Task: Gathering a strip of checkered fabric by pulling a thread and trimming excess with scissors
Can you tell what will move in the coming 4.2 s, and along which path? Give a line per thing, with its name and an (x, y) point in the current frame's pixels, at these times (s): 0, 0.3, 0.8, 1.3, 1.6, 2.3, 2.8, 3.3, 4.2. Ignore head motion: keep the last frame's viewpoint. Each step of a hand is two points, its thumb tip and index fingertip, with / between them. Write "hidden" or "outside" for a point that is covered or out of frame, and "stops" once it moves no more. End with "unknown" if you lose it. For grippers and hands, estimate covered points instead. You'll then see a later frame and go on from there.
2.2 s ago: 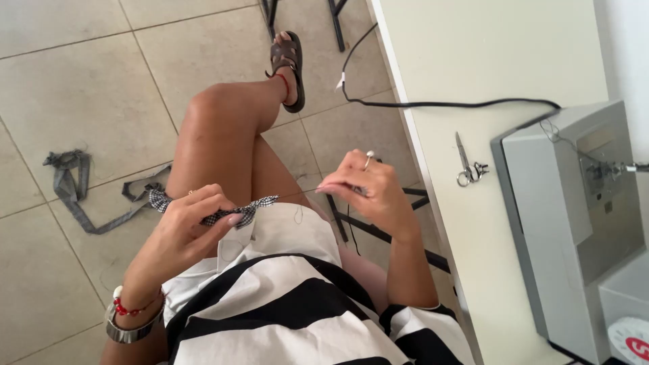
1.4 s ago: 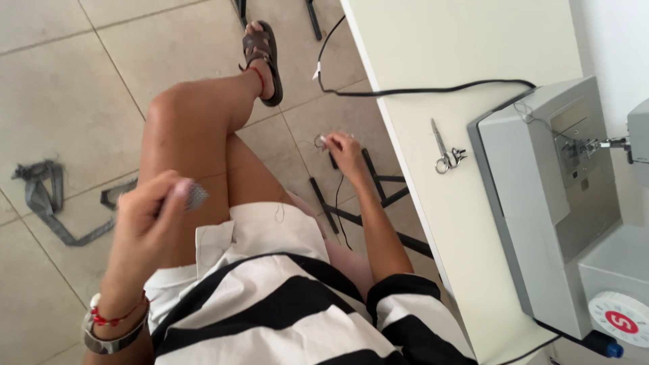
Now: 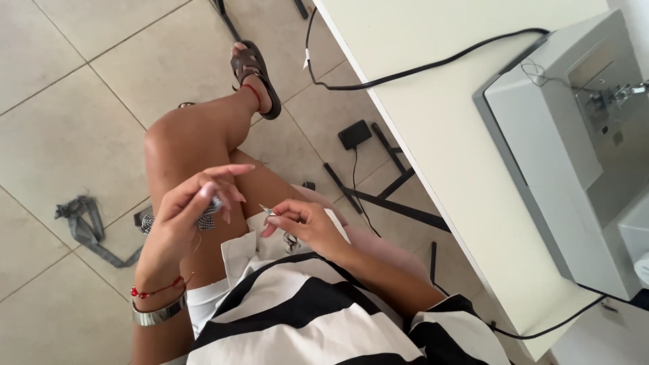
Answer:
black-and-white checkered fabric strip: (204, 219) (194, 219) (178, 232) (179, 234) (179, 235) (160, 232) (154, 233) (152, 238) (152, 243)
small metal scissors: (281, 226) (269, 224) (245, 210) (249, 196) (285, 174) (225, 223) (228, 216) (218, 230) (275, 192)
left hand: (209, 186)/(226, 210) (179, 194)/(193, 219) (134, 218)/(150, 243) (137, 222)/(151, 247) (133, 226)/(147, 251) (107, 248)/(122, 272) (98, 258)/(115, 280) (97, 264)/(114, 285) (103, 262)/(119, 284)
right hand: (270, 222)/(266, 220) (262, 219)/(249, 223) (245, 209)/(224, 224) (245, 202)/(231, 203) (292, 166)/(291, 169) (225, 231)/(208, 244) (223, 231)/(215, 234) (215, 238)/(202, 249) (267, 205)/(264, 179)

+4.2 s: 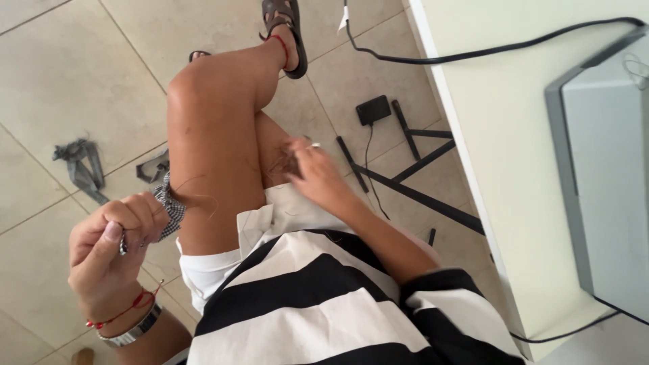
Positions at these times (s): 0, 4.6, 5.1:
black-and-white checkered fabric strip: (170, 210) (190, 239) (193, 236)
left hand: (117, 226)/(132, 250) (188, 218)/(193, 248) (188, 215)/(195, 244)

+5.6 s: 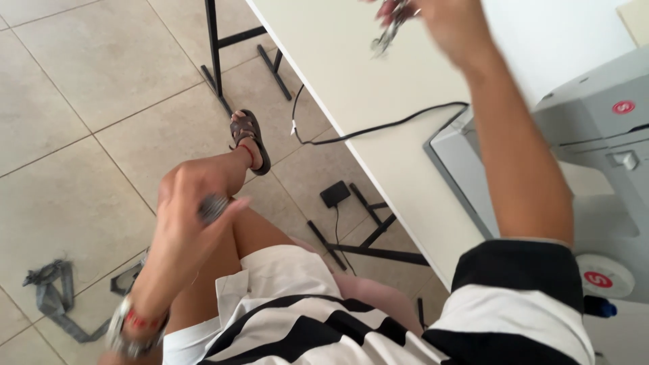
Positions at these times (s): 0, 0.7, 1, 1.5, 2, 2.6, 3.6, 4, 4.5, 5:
black-and-white checkered fabric strip: (211, 209) (206, 194) (211, 200) (197, 201) (266, 216) (166, 267) (190, 264) (171, 241) (208, 248) (171, 230)
small metal scissors: hidden (528, 17) (588, 19) (392, 141) (407, 166) (407, 166) (407, 166) (407, 166) (399, 198) (320, 219)
tangle of dark thread: hidden (344, 90) (339, 115) (350, 104) stops
left hand: (248, 205)/(222, 194) (349, 68)/(333, 96) (361, 79)/(348, 107) (345, 115)/(350, 62) (293, 185)/(317, 128) (196, 255)/(209, 234) (214, 252)/(219, 255) (221, 248)/(229, 249) (238, 230)/(241, 232) (231, 235)/(235, 233)

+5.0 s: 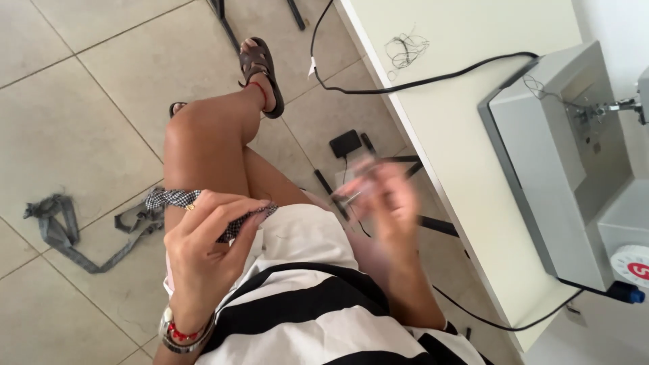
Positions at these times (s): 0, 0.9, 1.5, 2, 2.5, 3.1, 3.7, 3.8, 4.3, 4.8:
black-and-white checkered fabric strip: (191, 201) (195, 214) (198, 213) (201, 214) (202, 213) (204, 214) stops
small metal scissors: (357, 191) (288, 266) (290, 265) (292, 265) (293, 266) (300, 261) (327, 246) (330, 242) (336, 204) (305, 220)
left hand: (260, 209)/(266, 207) (250, 227)/(271, 228) (254, 228)/(274, 231) (257, 229)/(276, 232) (258, 228)/(277, 230) (265, 232)/(278, 232) (282, 229)/(294, 229) (284, 231)/(295, 232) (272, 232)/(286, 247) (257, 230)/(270, 251)
right hand: (372, 188)/(362, 172) (299, 306)/(274, 281) (302, 305)/(275, 281) (304, 303)/(277, 282) (306, 304)/(278, 281) (308, 297)/(282, 275) (335, 281)/(303, 258) (339, 277)/(306, 254) (313, 211)/(327, 208) (277, 235)/(299, 226)

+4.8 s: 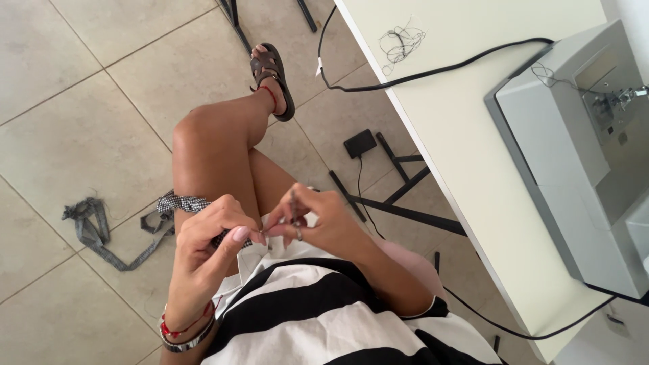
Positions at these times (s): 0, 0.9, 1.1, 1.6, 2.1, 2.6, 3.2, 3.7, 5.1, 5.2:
black-and-white checkered fabric strip: (197, 206) (204, 235) (205, 234) (235, 228) (247, 227) (228, 221) (197, 205) (188, 205) (205, 201) (199, 197)
small metal scissors: (296, 215) (376, 214) (374, 212) (462, 157) (467, 129) stops
left hand: (244, 225)/(260, 246) (231, 202)/(242, 206) (225, 205)/(233, 207) (217, 193)/(231, 198) (236, 191)/(245, 192) (254, 195)/(260, 192) (258, 192)/(259, 187) (250, 190)/(244, 189) (275, 209)/(279, 206) (265, 204)/(275, 203)
right hand: (270, 230)/(293, 222) (341, 192)/(365, 212) (339, 186)/(361, 210) (417, 167)/(429, 137) (480, 140)/(473, 126) (310, 202)/(310, 175) (301, 173)/(300, 198) (279, 187)/(262, 190) (301, 250)/(295, 254) (329, 293)/(318, 298)

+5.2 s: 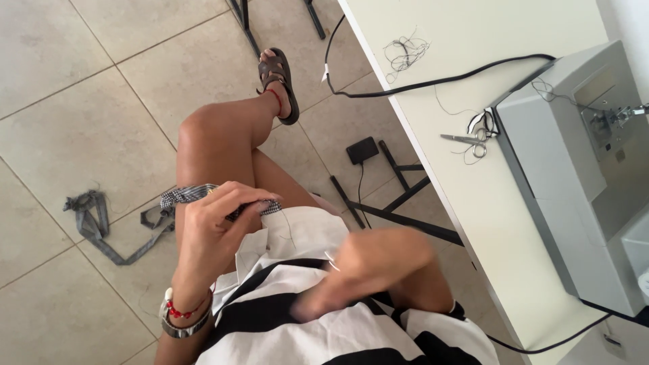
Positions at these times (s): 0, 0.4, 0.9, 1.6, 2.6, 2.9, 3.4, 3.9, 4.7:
black-and-white checkered fabric strip: (203, 194) (204, 195) (209, 196) (223, 200) (274, 212) (274, 207) (280, 199) (286, 193) (324, 185)
left hand: (266, 204)/(277, 203) (269, 212)/(276, 205) (280, 210)/(281, 207) (276, 211)/(288, 212) (267, 214)/(278, 208) (260, 225)/(263, 212) (238, 241)/(237, 226) (202, 255)/(205, 239) (137, 267)/(149, 266)
right hand: (325, 294)/(314, 300) (277, 210)/(269, 201) (320, 174)/(321, 189) (313, 182)/(317, 192) (363, 161)/(364, 170) (394, 147)/(392, 154) (428, 123)/(427, 131) (447, 108)/(450, 115) (582, 90)/(569, 120)

